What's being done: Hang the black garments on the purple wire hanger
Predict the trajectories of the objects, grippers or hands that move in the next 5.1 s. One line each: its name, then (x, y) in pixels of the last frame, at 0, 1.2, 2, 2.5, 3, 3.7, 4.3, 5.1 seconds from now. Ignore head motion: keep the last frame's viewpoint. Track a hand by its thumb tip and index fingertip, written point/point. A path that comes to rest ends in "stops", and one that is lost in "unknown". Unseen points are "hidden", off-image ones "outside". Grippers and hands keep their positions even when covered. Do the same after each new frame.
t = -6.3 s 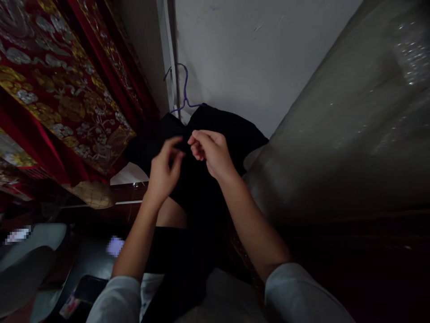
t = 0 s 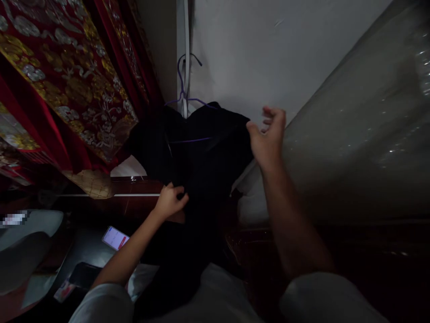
black short-sleeved garment: (197, 170) (188, 158) (194, 166) (188, 165) (201, 145) (193, 189) (195, 185) (195, 177)
left hand: (185, 192)/(181, 196) (185, 193)/(187, 192) (185, 123)/(186, 124) (174, 114)/(176, 120) (151, 160)/(155, 159) (196, 160)/(197, 149) (169, 181)/(166, 177) (147, 126)/(155, 119)
right hand: (248, 122)/(258, 115) (188, 167)/(191, 170) (187, 123)/(196, 132) (184, 135)/(190, 141) (182, 168)/(188, 176) (194, 169)/(191, 166) (199, 129)/(199, 128) (217, 135)/(219, 129)

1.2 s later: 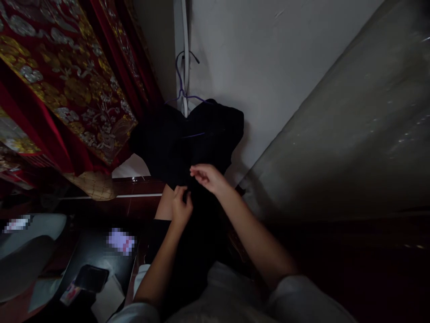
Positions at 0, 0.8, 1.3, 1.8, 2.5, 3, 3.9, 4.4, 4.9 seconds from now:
black short-sleeved garment: (190, 157) (197, 164) (190, 163) (203, 143) (197, 188) (198, 183) (198, 175) (213, 150) (203, 159)
purple wire hanger: (183, 97) (183, 97) (183, 97) (183, 97) (183, 97) (183, 97) (184, 95) (183, 85) (178, 93)
left hand: (188, 193)/(190, 191) (186, 121)/(187, 122) (175, 112)/(177, 117) (152, 160)/(157, 159) (199, 158)/(199, 147) (171, 181)/(168, 177) (148, 126)/(155, 119) (143, 113)/(141, 113) (156, 116)/(157, 111)
right hand: (190, 165)/(193, 168) (188, 121)/(198, 130) (185, 133)/(192, 139) (185, 166)/(191, 174) (196, 167)/(193, 164) (200, 127)/(200, 126) (218, 132)/(220, 126) unknown

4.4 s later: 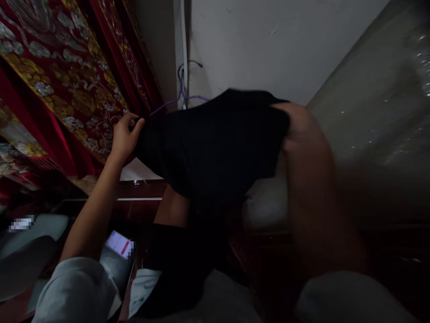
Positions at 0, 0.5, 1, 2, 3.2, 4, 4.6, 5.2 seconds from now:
black short-sleeved garment: (212, 157) (203, 166) (198, 156) (192, 221) (197, 170) (194, 167) (194, 167) (191, 174)
purple wire hanger: (183, 97) (179, 104) (161, 95) (179, 170) (192, 111) stops
left hand: (145, 121)/(143, 121) (157, 125)/(159, 120) (163, 105)/(163, 112) (195, 168)/(191, 169) (192, 181)/(191, 182) (191, 188)/(195, 188) (190, 195)/(193, 189) (184, 196)/(188, 192)

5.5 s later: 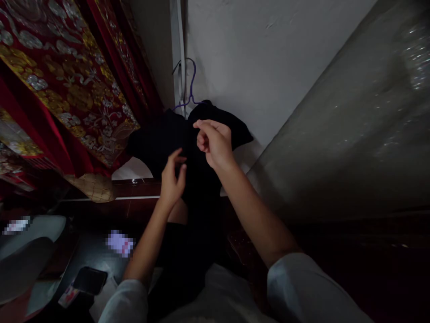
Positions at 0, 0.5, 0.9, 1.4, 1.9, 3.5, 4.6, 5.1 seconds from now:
black short-sleeved garment: (195, 166) (186, 172) (200, 181) (199, 208) (215, 194) (206, 176) (211, 159) (207, 163)
purple wire hanger: (191, 100) (191, 100) (191, 100) (191, 100) (191, 100) (206, 95) (185, 98) (189, 100)
left hand: (185, 164)/(182, 149) (139, 108)/(143, 110) (156, 175)/(160, 178) (197, 168)/(199, 164) (192, 191)/(182, 190) (156, 153)/(153, 159) (158, 116)/(162, 125) (157, 123)/(156, 123)
right hand: (194, 118)/(195, 128) (189, 151)/(192, 156) (208, 182)/(213, 188) (200, 181)/(199, 182) (230, 158)/(232, 157) (242, 128)/(253, 133) unknown

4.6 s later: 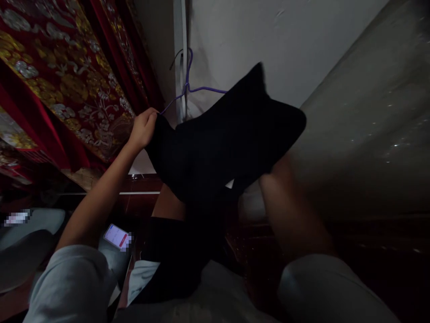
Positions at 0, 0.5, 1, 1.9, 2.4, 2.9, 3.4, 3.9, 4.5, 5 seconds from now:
black short-sleeved garment: (212, 157) (207, 161) (217, 147) (180, 195) (193, 153) (201, 172) (190, 164) stops
purple wire hanger: (187, 92) (190, 94) (186, 65) (135, 134) (183, 96) stops
left hand: (158, 110)/(162, 120) (157, 118)/(155, 117) (163, 74)/(173, 81) (138, 138)/(143, 129) (168, 163)/(171, 137) (186, 188)/(185, 184) (185, 187)/(185, 196) (183, 194)/(177, 186) (190, 187)/(191, 185) (179, 101)/(176, 108)

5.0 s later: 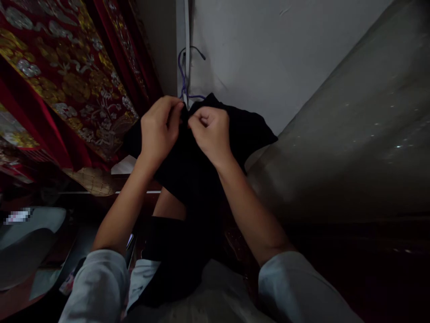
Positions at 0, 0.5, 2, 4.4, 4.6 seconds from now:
black short-sleeved garment: (191, 166) (186, 159) (210, 181) (208, 162) (208, 139)
purple wire hanger: (185, 94) (185, 94) (185, 94) (178, 90) (170, 86)
right hand: (188, 120)/(191, 129) (188, 170)/(188, 176) (221, 129)/(228, 129) (272, 99)/(244, 110) (292, 73)/(244, 78)

